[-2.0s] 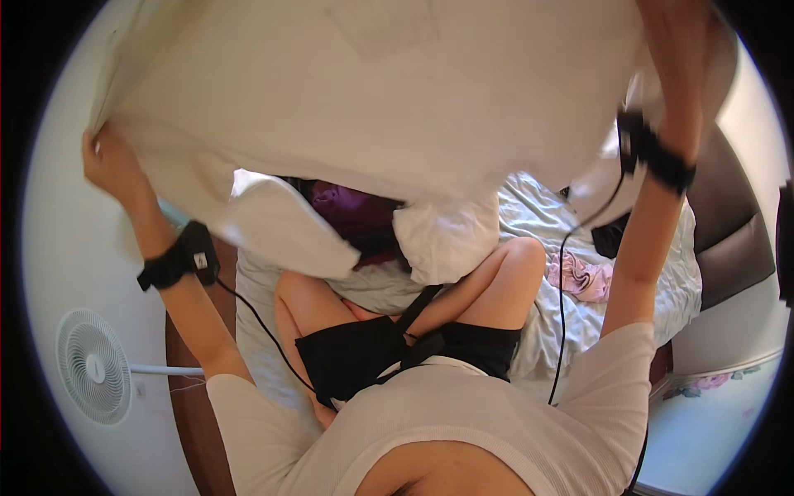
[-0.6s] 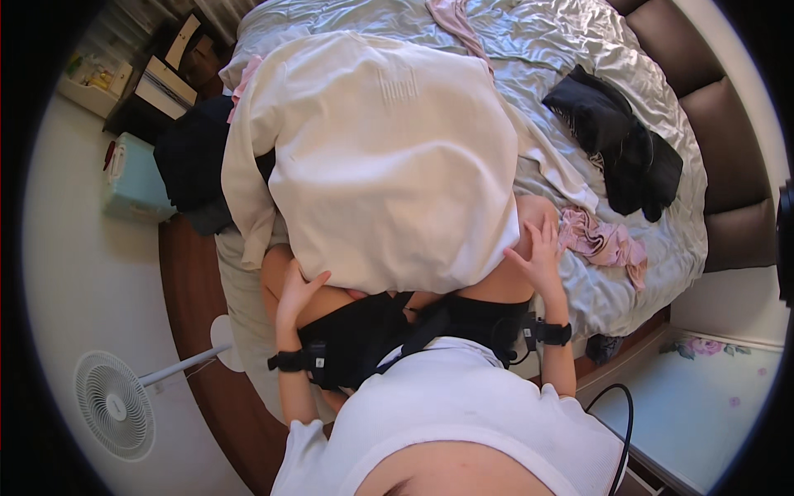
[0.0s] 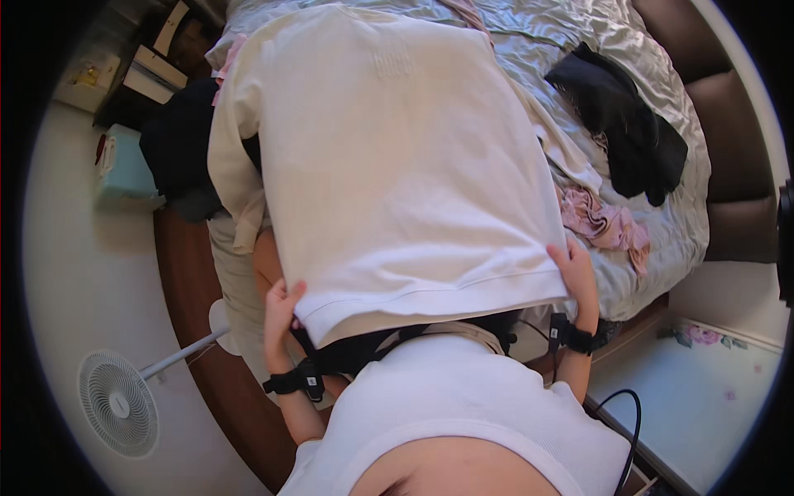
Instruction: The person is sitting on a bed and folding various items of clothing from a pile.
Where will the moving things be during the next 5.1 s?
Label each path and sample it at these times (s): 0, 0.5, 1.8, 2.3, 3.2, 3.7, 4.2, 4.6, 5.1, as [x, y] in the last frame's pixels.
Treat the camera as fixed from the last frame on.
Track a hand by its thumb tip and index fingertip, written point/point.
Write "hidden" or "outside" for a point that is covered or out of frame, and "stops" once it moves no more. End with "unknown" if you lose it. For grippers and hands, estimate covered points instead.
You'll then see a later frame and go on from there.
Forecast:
white sweatshirt: [403, 174] [391, 153] [379, 129] [386, 143] [410, 133] [385, 134] [394, 147] [388, 143] [389, 116]
left hand: [299, 282]/[301, 282] [240, 216]/[219, 216] [243, 70]/[251, 54] [313, 114]/[332, 78] [327, 34]/[340, 17] [284, 72]/[284, 45] [325, 298]/[340, 282] [311, 255]/[314, 244] [296, 208]/[265, 187]
right hand: [550, 248]/[554, 243] [456, 196]/[456, 177] [500, 56]/[486, 22] [526, 86]/[533, 96] [486, 55]/[486, 52] [415, 103]/[417, 68] [543, 261]/[526, 253] [543, 213]/[531, 208] [522, 162]/[518, 158]

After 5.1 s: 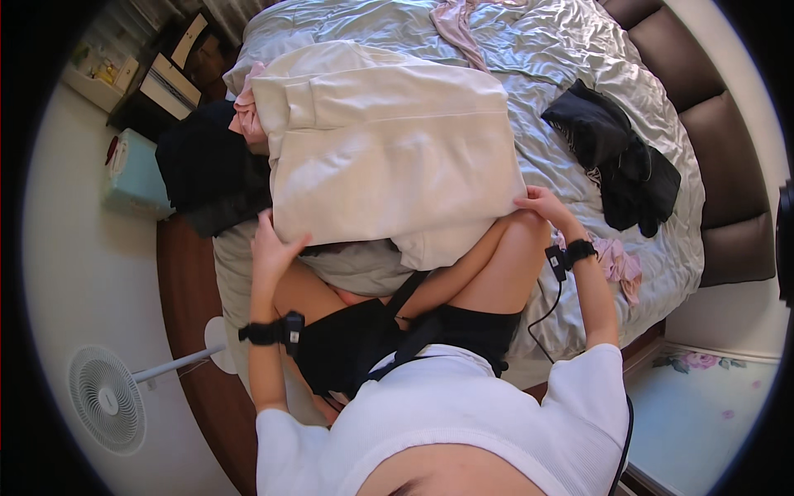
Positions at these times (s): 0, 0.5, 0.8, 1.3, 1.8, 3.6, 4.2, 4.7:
white sweatshirt: [391, 149] [387, 133] [386, 77] [380, 92] [391, 86] [440, 204] [447, 192] [446, 204]
left hand: [299, 232]/[270, 210] [234, 205]/[234, 205] [228, 48]/[233, 52] [278, 102]/[237, 104] [286, 107]/[277, 110] [405, 236]/[379, 214] [415, 194]/[408, 158] unknown
right hand: [516, 195]/[513, 191] [547, 193]/[545, 175] [543, 59]/[551, 50] [483, 111]/[486, 119] [486, 80]/[492, 77] [494, 141]/[503, 120] [432, 193]/[449, 160] [572, 151]/[580, 149]

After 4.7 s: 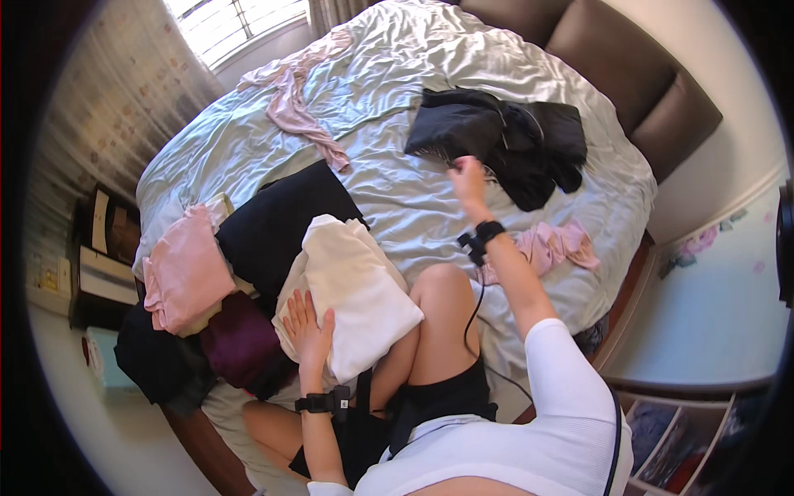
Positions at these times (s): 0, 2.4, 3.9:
dark gray jeans: [465, 128] [300, 297] [344, 344]

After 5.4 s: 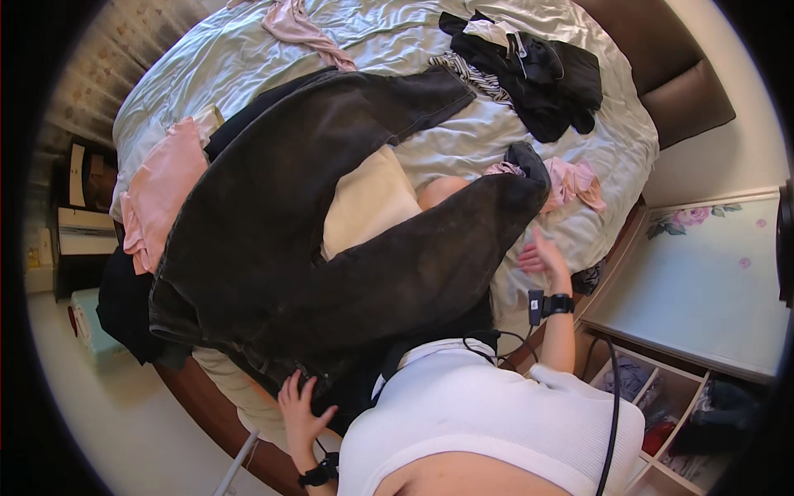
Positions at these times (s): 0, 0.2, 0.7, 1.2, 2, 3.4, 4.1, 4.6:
dark gray jeans: [310, 248] [313, 251] [284, 223] [290, 192] [306, 187] [329, 242] [315, 250] [349, 230]
left hand: [325, 406]/[306, 380] [319, 408]/[307, 382] [166, 393]/[158, 387] [184, 338]/[178, 351] [195, 365]/[198, 355] [207, 360]/[209, 344] [342, 320]/[304, 272] [293, 299]/[294, 294]
right hand: [531, 227]/[524, 237] [515, 215]/[502, 220] [524, 72]/[517, 73] [431, 94]/[438, 113] [472, 76]/[468, 84] [547, 114]/[546, 113] [328, 250]/[310, 208] [361, 224]/[363, 171]

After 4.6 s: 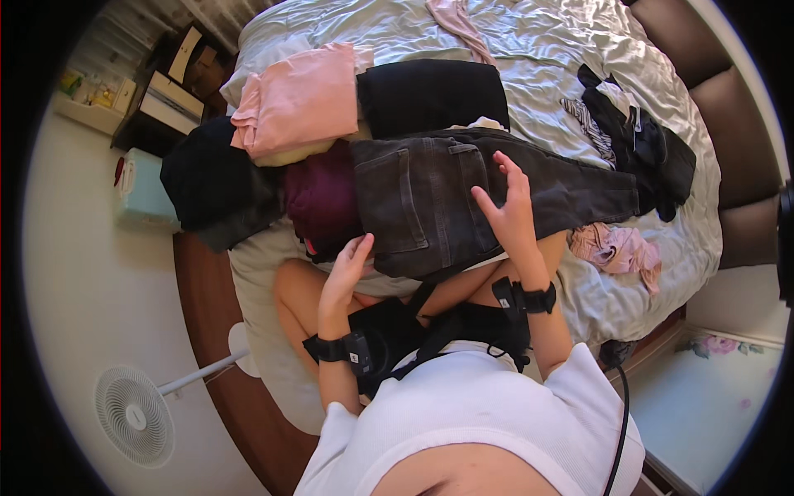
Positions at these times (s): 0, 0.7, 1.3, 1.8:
dark gray jeans: [459, 201] [532, 163] [542, 175] [542, 186]
left hand: [374, 239]/[372, 238] [533, 225]/[539, 180] [532, 228]/[538, 208] [528, 174]/[527, 180]
right hand: [474, 199]/[498, 155] [531, 226]/[528, 202] [541, 252]/[560, 207] [558, 235]/[572, 215]

